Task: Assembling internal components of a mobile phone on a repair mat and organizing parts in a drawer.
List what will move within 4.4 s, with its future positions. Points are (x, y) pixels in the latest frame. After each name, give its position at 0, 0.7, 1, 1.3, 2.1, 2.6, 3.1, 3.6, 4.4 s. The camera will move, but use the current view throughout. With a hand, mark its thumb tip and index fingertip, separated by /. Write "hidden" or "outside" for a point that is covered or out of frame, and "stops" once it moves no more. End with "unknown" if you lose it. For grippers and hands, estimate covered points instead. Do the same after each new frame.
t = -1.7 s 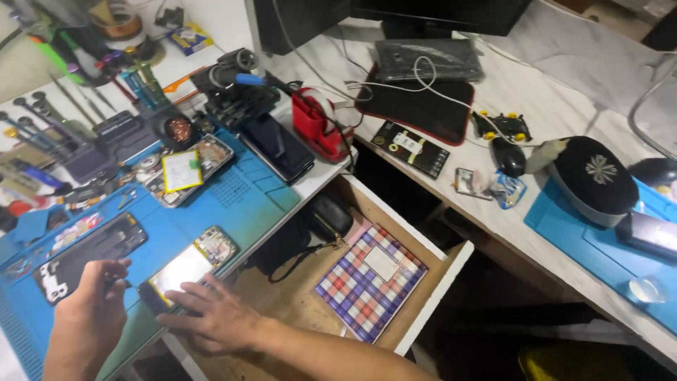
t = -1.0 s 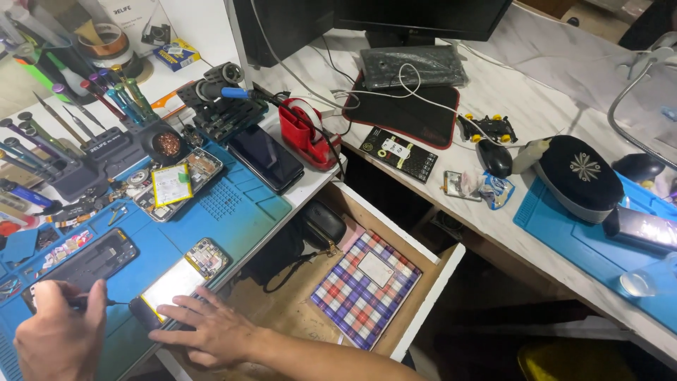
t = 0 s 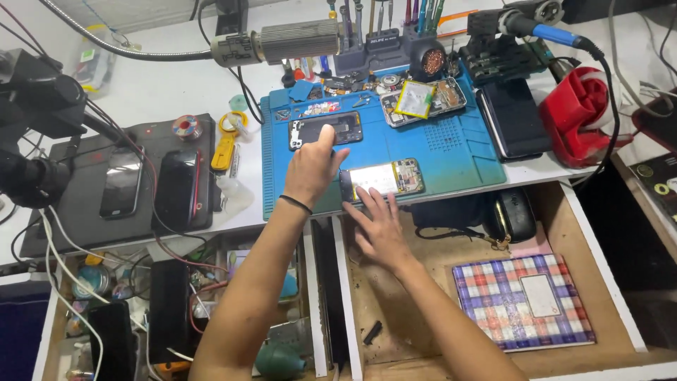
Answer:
precision screwdriver: hidden hidden hidden hidden (340, 153) (330, 165) (345, 170) (344, 168) (336, 165)
left hand: (345, 154)/(333, 144) (348, 155)/(337, 141) (334, 154)/(336, 144) (333, 154)/(335, 145) (337, 155)/(342, 144) (331, 172)/(333, 166) (335, 169)/(338, 168) (336, 173)/(337, 166) (334, 172)/(331, 171)

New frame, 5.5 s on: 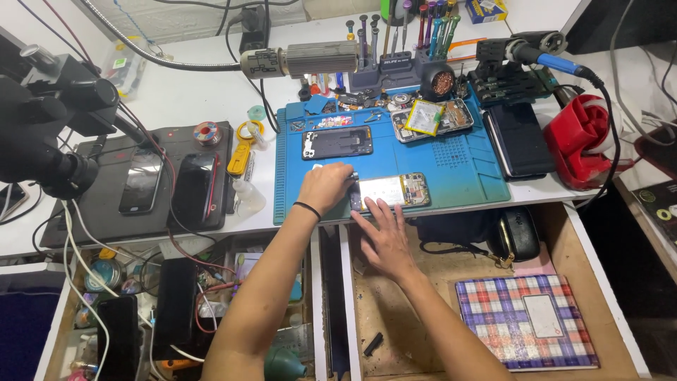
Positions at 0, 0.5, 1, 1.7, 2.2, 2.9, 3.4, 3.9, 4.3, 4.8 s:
precision screwdriver: (352, 177) (342, 177) (338, 175) (320, 137) (314, 160) (340, 192) (347, 189) (349, 194) (355, 190) (357, 187)
left hand: (349, 182)/(347, 180) (345, 183)/(348, 182) (350, 181)/(350, 181) (328, 142)/(326, 143) (327, 163)/(321, 156) (348, 192)/(344, 179) (355, 190)/(352, 179) (349, 205)/(351, 199) (365, 186)/(355, 178) (364, 185)/(374, 174)
right hand: (362, 239)/(350, 213) (362, 239)/(350, 213) (363, 239)/(350, 213) (362, 241)/(349, 214) (364, 242)/(351, 216) (365, 241)/(349, 216) (365, 240)/(350, 217) (360, 246)/(351, 221) (394, 274)/(376, 264) (457, 299)/(427, 274)

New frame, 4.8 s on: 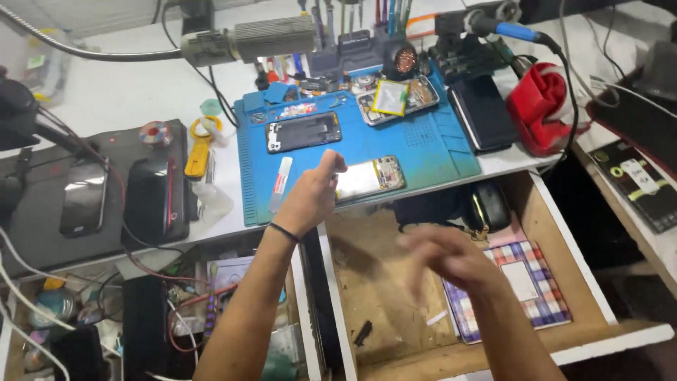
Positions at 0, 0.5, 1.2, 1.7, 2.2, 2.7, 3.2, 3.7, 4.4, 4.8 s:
precision screwdriver: (323, 181) (325, 178) (322, 174) (319, 171) (332, 193) (300, 219) (315, 232) (310, 232) (311, 232) (304, 234)
left hand: (331, 178)/(339, 166) (325, 183)/(329, 172) (327, 178)/(333, 168) (326, 175)/(327, 166) (337, 197)/(334, 187) (301, 214)/(290, 209) (317, 226)/(306, 214) (308, 223)/(295, 213) (310, 224)/(299, 214) (305, 224)/(291, 210)
right hand: (439, 288)/(406, 267) (352, 241)/(350, 239) (351, 239)/(347, 241) (350, 234)/(344, 231) (348, 215)/(346, 219) (370, 198)/(369, 205) (497, 189)/(497, 200) (494, 234)/(494, 242) (476, 243)/(478, 255) (474, 243)/(477, 252)

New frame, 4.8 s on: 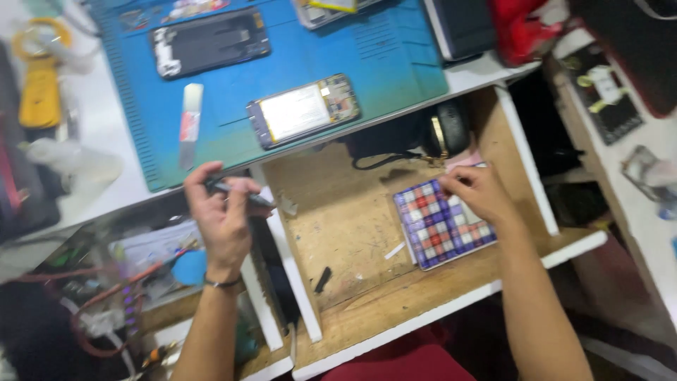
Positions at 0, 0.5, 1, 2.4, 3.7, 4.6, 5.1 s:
precision screwdriver: (241, 194) (231, 206) (228, 187) (264, 201) (373, 262) (368, 257) (367, 254)
left hand: (240, 181)/(217, 163) (234, 183)/(223, 168) (236, 183)/(232, 166) (279, 200)/(280, 193) (379, 247)/(381, 243) (377, 267)/(378, 263) (377, 261)/(376, 258)
right hand: (440, 179)/(443, 188) (439, 177)/(451, 199) (431, 187)/(433, 200) (390, 263)/(383, 252) (377, 210)/(382, 207) stops

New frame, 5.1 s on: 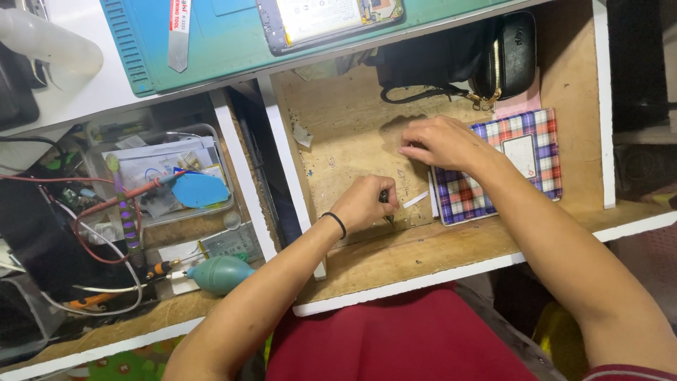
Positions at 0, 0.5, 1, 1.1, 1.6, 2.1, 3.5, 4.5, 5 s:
precision screwdriver: (385, 202) (333, 158) (314, 162) (322, 162) (328, 159) hidden hidden (283, 145) (244, 139)
left hand: (395, 211)/(395, 207) (335, 160)/(320, 156) (304, 166)/(287, 164) (312, 167)/(294, 164) (336, 142)/(331, 134) (356, 158)/(348, 147) (328, 146)/(344, 107) (272, 90)/(283, 89) (211, 86)/(225, 90)
right hand: (405, 151)/(409, 151) (404, 136)/(394, 141) (417, 149)/(370, 177) (401, 152)/(371, 178) (420, 74)/(419, 113) outside (422, 46)/(445, 77) outside outside

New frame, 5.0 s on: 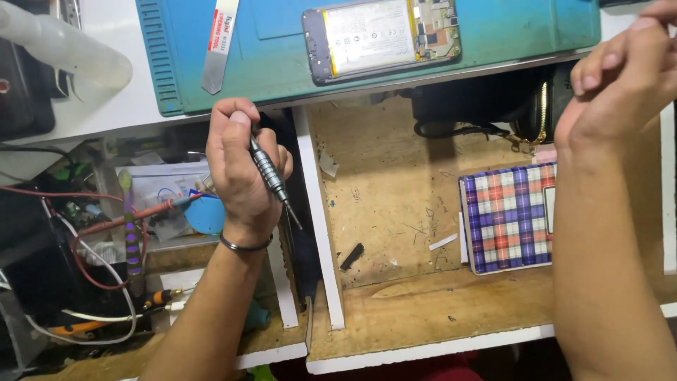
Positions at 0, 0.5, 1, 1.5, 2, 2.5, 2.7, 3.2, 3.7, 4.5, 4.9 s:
precision screwdriver: (270, 176) (276, 173) (268, 173) (280, 177) (277, 173) (277, 173) (278, 173) (278, 169) stops
small white paper scrap: (328, 164) (328, 164) (328, 164) (333, 189) (383, 183) (435, 177) stops
left hand: (242, 116)/(256, 121) (247, 117)/(257, 110) (239, 119)/(249, 112) (252, 120)/(262, 114) (249, 119)/(260, 115) (248, 117)/(259, 115) (248, 115)/(261, 118) (250, 115)/(259, 109) stops
right hand: (635, 31)/(636, 28) (395, 161)/(381, 157) (495, 116)/(482, 134) (351, 229)/(328, 215) (410, 170)/(410, 168) (456, 158)/(444, 133) (452, 157)/(442, 130) (352, 207)/(326, 185) (376, 197)/(350, 180) (383, 190)/(356, 178) (346, 187)/(338, 181)

